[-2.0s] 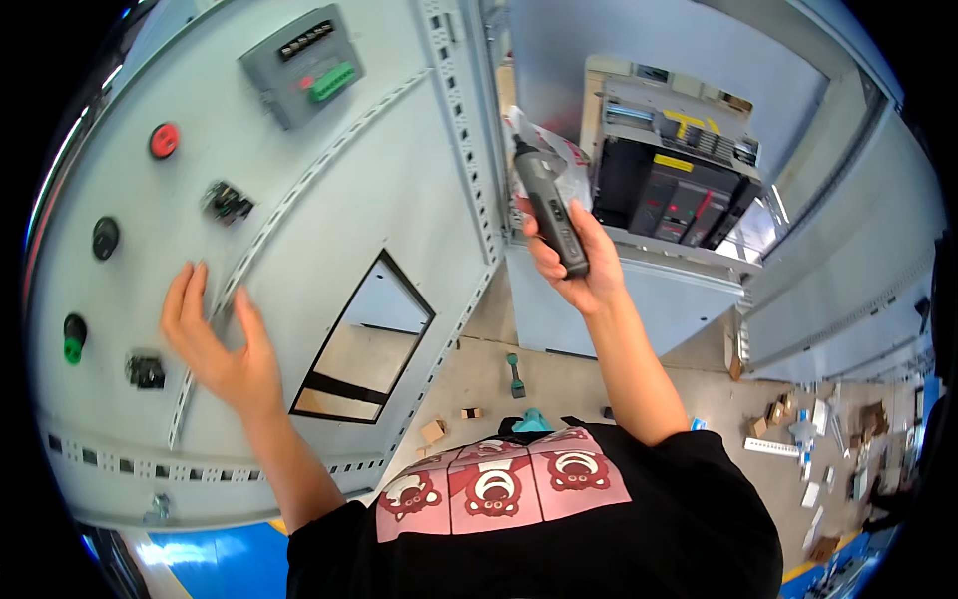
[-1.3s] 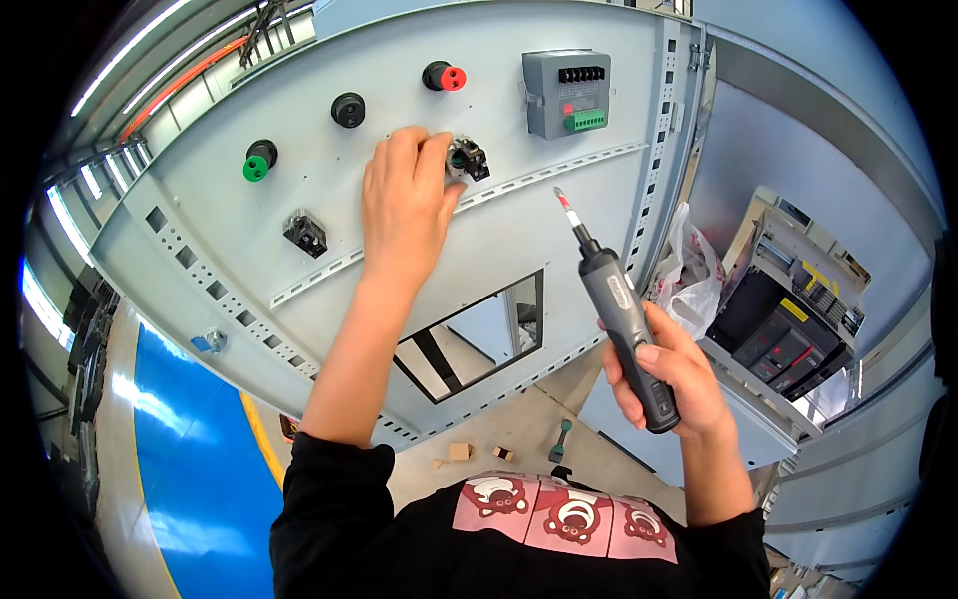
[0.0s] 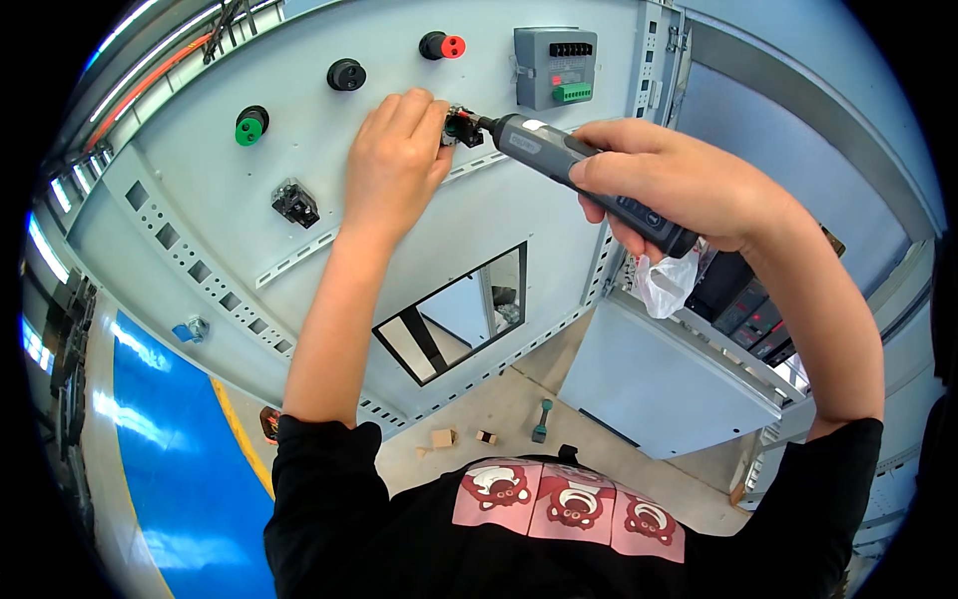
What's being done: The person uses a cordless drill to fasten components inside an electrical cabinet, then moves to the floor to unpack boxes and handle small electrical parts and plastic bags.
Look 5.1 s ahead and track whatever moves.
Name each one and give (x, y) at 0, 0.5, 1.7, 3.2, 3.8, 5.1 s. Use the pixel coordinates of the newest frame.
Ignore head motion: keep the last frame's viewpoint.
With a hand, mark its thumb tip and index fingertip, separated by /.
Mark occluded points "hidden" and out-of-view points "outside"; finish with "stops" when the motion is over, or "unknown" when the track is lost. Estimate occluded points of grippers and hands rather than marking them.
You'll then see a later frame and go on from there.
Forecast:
gray cordless screwdriver: (581, 175) (572, 156) (554, 143) (544, 228) (544, 225) (529, 235)
left hand: (441, 146)/(444, 114) (441, 141)/(447, 105) (441, 140)/(445, 112) (439, 140)/(443, 112) (437, 137)/(441, 111) (422, 154)/(429, 112)
right hand: (586, 183)/(588, 202) (585, 176)/(610, 177) (574, 176)/(607, 177) (547, 249)/(551, 237) (546, 244)/(554, 240) (536, 264)/(534, 232)

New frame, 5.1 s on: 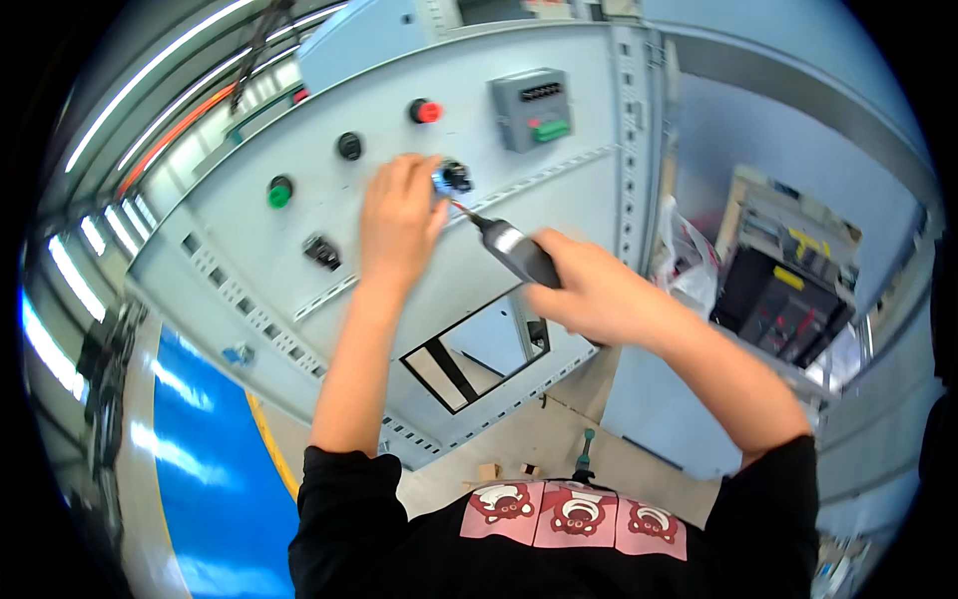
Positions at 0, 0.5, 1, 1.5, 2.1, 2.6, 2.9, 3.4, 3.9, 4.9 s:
gray cordless screwdriver: (531, 265) (503, 329) (437, 292) (424, 279) (418, 268) (367, 259) (366, 258) (367, 259) (388, 260) (439, 330)
left hand: (437, 201)/(437, 165) (338, 273)/(305, 235) (327, 262)/(317, 229) (331, 263)/(321, 234) stops
right hand: (536, 290)/(538, 262) (511, 346)/(481, 319) (427, 304)/(428, 295) (419, 295)/(437, 283) (426, 294)/(446, 268) (407, 287)/(432, 252) (408, 293)/(435, 264) (405, 294)/(432, 267) (469, 291)/(438, 246) (433, 343)/(428, 321)

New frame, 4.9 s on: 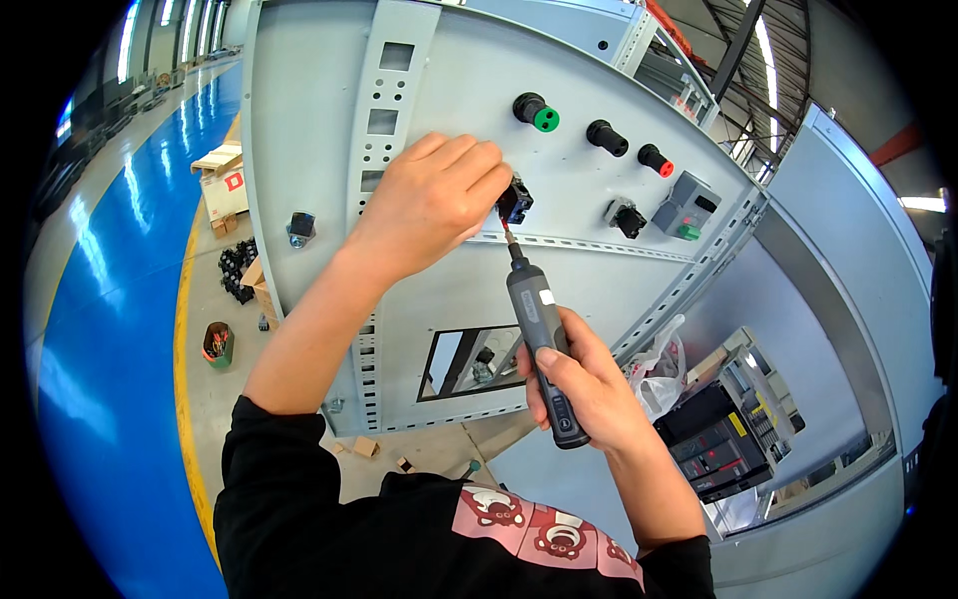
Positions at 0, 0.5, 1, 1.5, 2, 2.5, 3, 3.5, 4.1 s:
gray cordless screwdriver: (543, 341) (535, 346) (533, 344) (529, 345) (533, 346) (513, 380) (539, 422) (584, 466) (611, 453)
left hand: (470, 201)/(498, 174) (467, 199)/(497, 173) (466, 199)/(496, 173) (473, 193)/(489, 181) (465, 206)/(496, 174) (466, 210)/(502, 169) (453, 189)/(486, 159) (443, 188)/(456, 154) (459, 284)/(472, 256)
right hand: (542, 353)/(525, 323) (532, 350)/(515, 335) (532, 344)/(512, 335) (528, 344)/(508, 338) (528, 339)/(510, 332) (513, 388)/(489, 363) (544, 431)/(528, 394) (588, 460)/(583, 452) (611, 448)/(607, 448)

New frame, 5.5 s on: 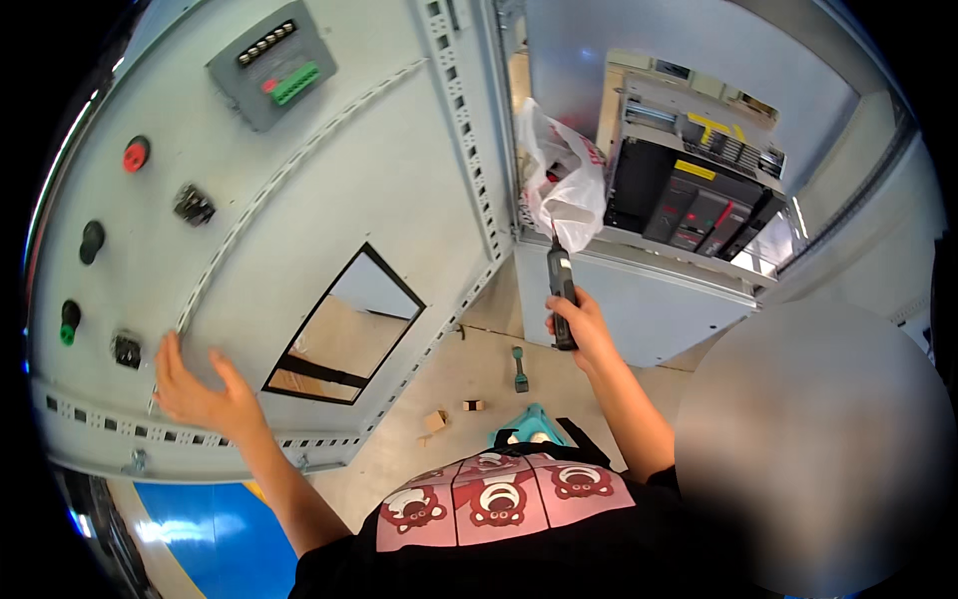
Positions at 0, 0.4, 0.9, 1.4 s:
gray cordless screwdriver: (561, 294) (554, 208) (576, 181) (571, 184)
right hand: (550, 296)/(552, 294) (546, 200)/(544, 207) (569, 196)/(583, 182) (564, 205)/(578, 189)

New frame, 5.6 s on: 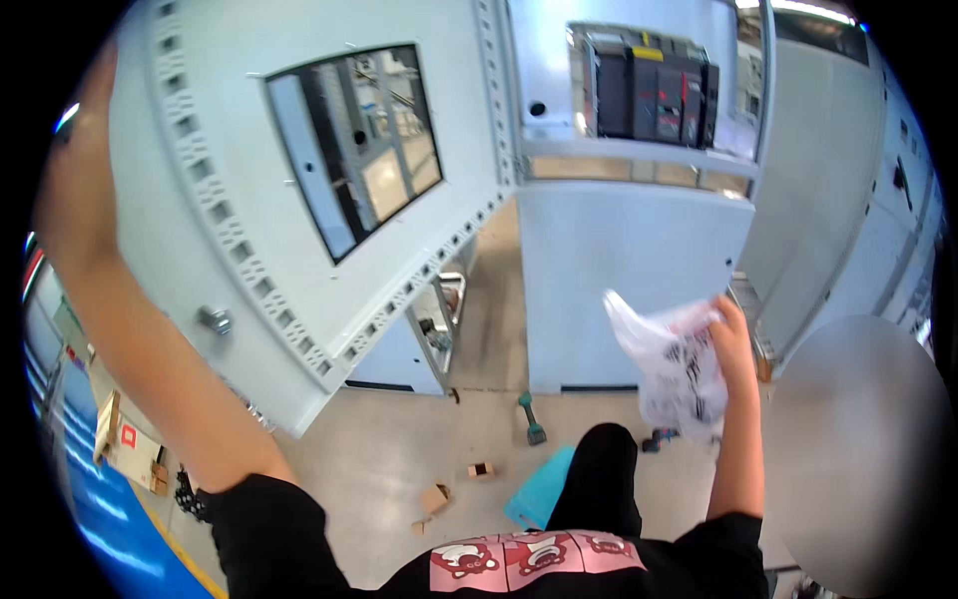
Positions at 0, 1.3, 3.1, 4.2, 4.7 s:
white plastic bag: (677, 364) (708, 573) (457, 580) outside outside
gray cabinet door with window: (307, 120) (679, 36) (665, 39) stops
right hand: (721, 319)/(715, 308) (731, 592)/(733, 591) outside outside outside

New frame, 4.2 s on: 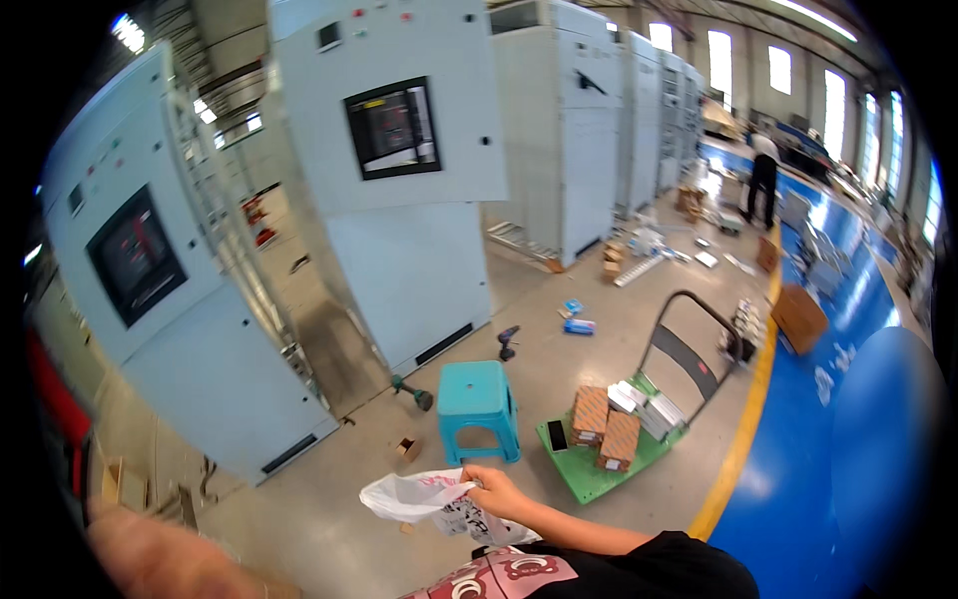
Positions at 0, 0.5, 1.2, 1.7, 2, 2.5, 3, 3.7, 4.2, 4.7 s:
white plastic bag: (442, 502) (494, 488) (596, 474) (635, 422) (657, 403) (662, 389) (654, 398) (705, 374) (704, 340) (698, 289)
green platform cart: (621, 439) (621, 439) (621, 439) (621, 439) (621, 439) (691, 373) (668, 376) (682, 328) (684, 309) (695, 287)
left hand: (299, 567)/(240, 523) (525, 516)/(531, 475) (587, 473)/(594, 466) (636, 418)/(642, 410) (646, 403)/(652, 393) (648, 384)/(640, 382) (647, 400)/(637, 400) (710, 374)/(697, 378) (709, 340)/(700, 343) (700, 286)/(693, 289)
right hand: (474, 494)/(468, 489) (538, 497)/(531, 488) (617, 477)/(609, 456) (651, 403)/(648, 394) (679, 387)/(672, 380) (723, 336)/(728, 319) (709, 344)/(712, 341) (689, 297)/(689, 296) (699, 262)/(701, 261) (714, 245)/(719, 243)

